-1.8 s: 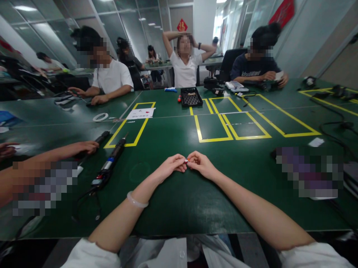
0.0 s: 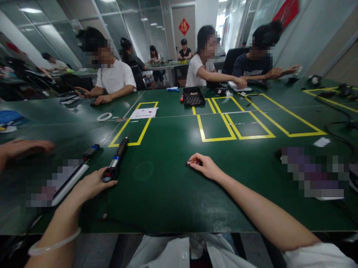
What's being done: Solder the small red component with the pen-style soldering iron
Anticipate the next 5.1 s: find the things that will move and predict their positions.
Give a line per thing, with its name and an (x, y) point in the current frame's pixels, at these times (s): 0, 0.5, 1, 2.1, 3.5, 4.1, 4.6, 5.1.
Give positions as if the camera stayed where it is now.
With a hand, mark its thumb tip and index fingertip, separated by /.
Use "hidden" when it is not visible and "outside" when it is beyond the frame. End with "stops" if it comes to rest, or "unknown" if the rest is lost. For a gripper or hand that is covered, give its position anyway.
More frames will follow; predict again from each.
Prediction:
black and blue pen-style corded tool: (116, 160) (155, 153) (182, 148) (171, 154) (119, 162) stops
small red component: (189, 163) (189, 163) (189, 161) (168, 169) (178, 160) (191, 158) (191, 160) (190, 161)
left hand: (116, 178)/(110, 169) (161, 170)/(152, 167) (188, 167)/(179, 161) (171, 170)/(166, 156) (178, 158)/(181, 152) (192, 160)/(191, 161) (191, 162)/(190, 160) (141, 163)/(139, 155)

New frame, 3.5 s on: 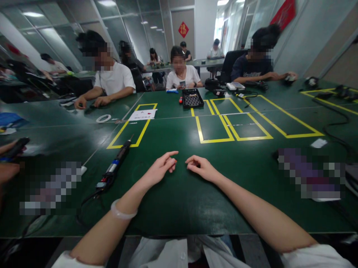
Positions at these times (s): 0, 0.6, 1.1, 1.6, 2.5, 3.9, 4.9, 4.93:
black and blue pen-style corded tool: (115, 165) (115, 165) (115, 165) (115, 165) (145, 157) (181, 148) (111, 162) (112, 162)
small red component: (175, 162) (188, 160) (188, 161) (188, 162) (187, 163) (180, 163) (107, 179) (107, 180)
left hand: (175, 160)/(178, 154) (189, 162)/(188, 162) (188, 164)/(188, 162) (138, 165)/(136, 157) (148, 175)/(142, 166) (183, 165)/(177, 152) (111, 180)/(107, 168) (111, 180)/(107, 169)

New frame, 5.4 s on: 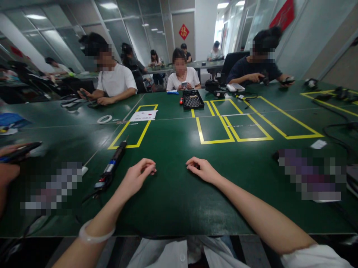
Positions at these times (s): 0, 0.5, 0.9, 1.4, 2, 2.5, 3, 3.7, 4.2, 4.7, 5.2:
black and blue pen-style corded tool: (112, 164) (112, 164) (112, 164) (112, 164) (112, 164) (124, 162) (176, 149) (186, 149) (179, 151) (135, 161) (122, 161)
small red component: (153, 171) (187, 165) (189, 163) (188, 164) (187, 165) (187, 166) (188, 164) (188, 163) (178, 166) (129, 177) (113, 176)
left hand: (153, 166)/(154, 167) (189, 160)/(190, 163) (190, 166)/(189, 163) (188, 167)/(188, 161) (113, 182)/(105, 169) (129, 180)/(123, 172) (179, 168)/(173, 161) (188, 168)/(184, 153) (181, 167)/(176, 153) (132, 177)/(128, 164) unknown

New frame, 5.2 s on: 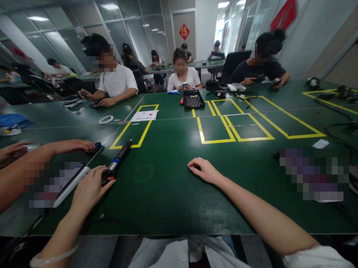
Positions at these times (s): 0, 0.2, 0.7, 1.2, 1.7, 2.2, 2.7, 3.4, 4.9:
black and blue pen-style corded tool: (124, 160) (118, 160) (116, 163) (116, 163) (116, 163) (116, 163) (116, 161) (168, 151) (165, 156)
small red component: (115, 175) (108, 175) (177, 159) (189, 163) (190, 163) (189, 163) (188, 165) (188, 166) (160, 172)
right hand: (192, 169)/(188, 169) (192, 169)/(188, 168) (190, 169)/(189, 166) (190, 167)/(190, 165) (191, 164)/(191, 162) (191, 166)/(190, 164) (191, 168)/(190, 165) (191, 168)/(189, 165) (194, 167)/(187, 159)

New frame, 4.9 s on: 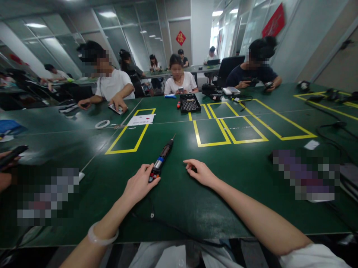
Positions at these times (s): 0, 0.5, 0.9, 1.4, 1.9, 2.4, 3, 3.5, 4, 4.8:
black and blue pen-style corded tool: (161, 160) (113, 168) (111, 166) (109, 169) (109, 169) (109, 169) (109, 169) (111, 167) (128, 164) (181, 154)
small red component: (156, 176) (107, 185) (104, 182) (178, 165) (185, 166) (185, 164) (186, 165) (185, 167) (183, 169) (186, 167)
left hand: (158, 177)/(155, 166) (109, 184)/(107, 174) (108, 183)/(104, 182) (178, 163)/(182, 161) (185, 163)/(185, 168) (186, 168)/(185, 165) (182, 167)/(183, 164) (111, 183)/(102, 169) (132, 181)/(126, 174) (187, 172)/(179, 165)
right hand: (190, 171)/(183, 163) (190, 171)/(188, 172) (188, 172)/(189, 174) (186, 171)/(186, 167) (186, 168)/(187, 166) (187, 167)/(188, 165) (188, 168)/(187, 165) (187, 170)/(185, 168) stops

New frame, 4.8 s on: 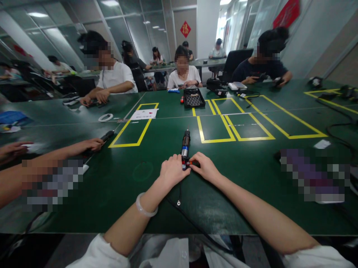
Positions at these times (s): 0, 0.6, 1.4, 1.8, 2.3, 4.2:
black and blue pen-style corded tool: (185, 149) (185, 148) (119, 162) (118, 160) (117, 163) (123, 160)
small red component: (189, 163) (184, 164) (114, 178) (112, 175) (182, 162) (187, 164)
left hand: (190, 168)/(182, 161) (187, 166)/(181, 152) (117, 178)/(114, 165) (118, 176)/(114, 175) (186, 158)/(189, 153) (126, 178)/(121, 169)

